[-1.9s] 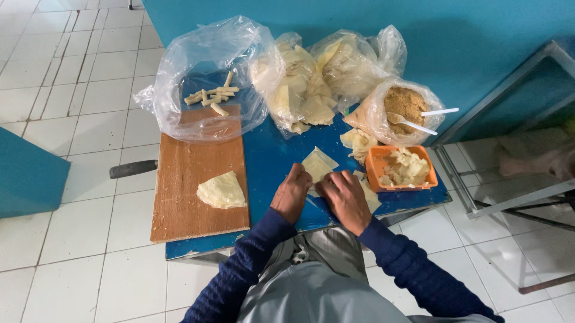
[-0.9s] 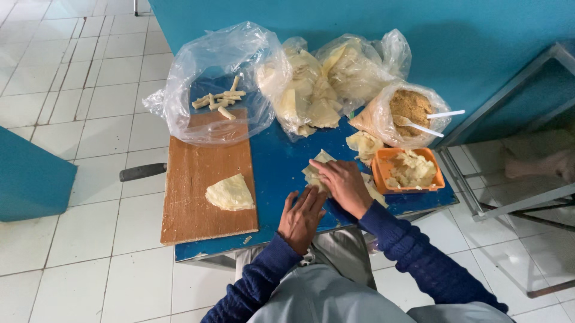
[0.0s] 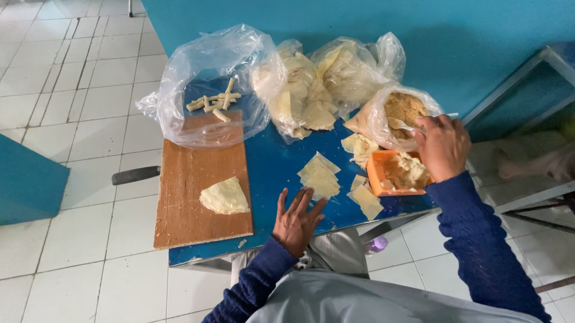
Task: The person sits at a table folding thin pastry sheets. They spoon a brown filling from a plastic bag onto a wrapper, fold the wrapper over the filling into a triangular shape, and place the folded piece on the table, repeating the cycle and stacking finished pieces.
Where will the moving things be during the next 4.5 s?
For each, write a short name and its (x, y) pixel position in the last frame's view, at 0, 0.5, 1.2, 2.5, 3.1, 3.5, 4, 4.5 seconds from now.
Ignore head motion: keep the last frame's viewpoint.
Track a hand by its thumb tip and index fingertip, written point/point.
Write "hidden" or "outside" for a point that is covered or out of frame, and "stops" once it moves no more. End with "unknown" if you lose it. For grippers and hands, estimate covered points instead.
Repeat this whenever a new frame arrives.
white plastic spoon: (409, 127) (414, 126) (412, 135) (334, 190) (411, 120) (405, 135) stops
left hand: (321, 217)/(325, 198) (319, 217)/(323, 199) (320, 211)/(325, 193) (303, 196)/(298, 194) (307, 196)/(302, 190) (305, 194)/(301, 187) (306, 195)/(302, 186) (315, 192)/(307, 183)
right hand: (417, 133)/(420, 122) (422, 133)/(423, 133) (421, 139)/(420, 134) (348, 197)/(338, 187) (418, 123)/(419, 129) (338, 193)/(338, 187) (335, 193)/(337, 187) (332, 194)/(326, 186)

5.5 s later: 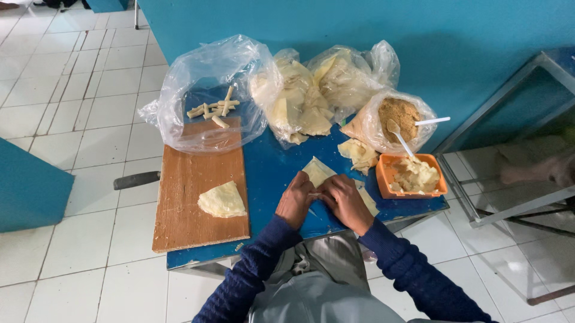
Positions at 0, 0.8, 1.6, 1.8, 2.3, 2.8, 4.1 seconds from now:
thin pastry wrapper: (317, 179) (318, 178) (315, 173) (302, 126) hidden hidden hidden
left hand: (313, 195)/(312, 192) (311, 187)/(310, 184) (304, 206)/(312, 192) (307, 199)/(311, 191) (304, 175)/(294, 170) (309, 170)/(301, 161) (304, 194)/(292, 174)
right hand: (321, 196)/(321, 191) (326, 196)/(319, 187) (314, 174)/(307, 155) (305, 127)/(307, 104) (407, 139)/(407, 131) (410, 146)/(412, 139) (416, 147)/(414, 142)

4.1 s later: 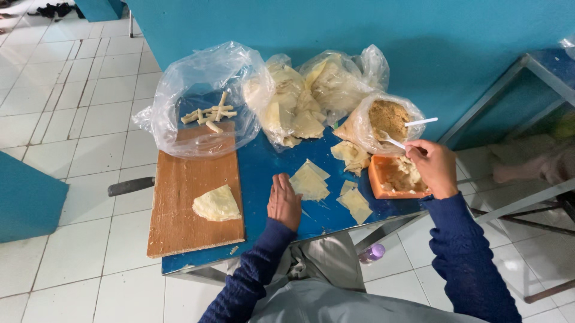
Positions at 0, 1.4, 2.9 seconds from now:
white plastic spoon: (397, 144) (330, 186) (393, 142)
left hand: (299, 197)/(287, 177) (295, 200)/(311, 186) (300, 194)/(297, 193)
right hand: (407, 148)/(406, 143) (346, 186)/(342, 184) (330, 194)/(335, 190)

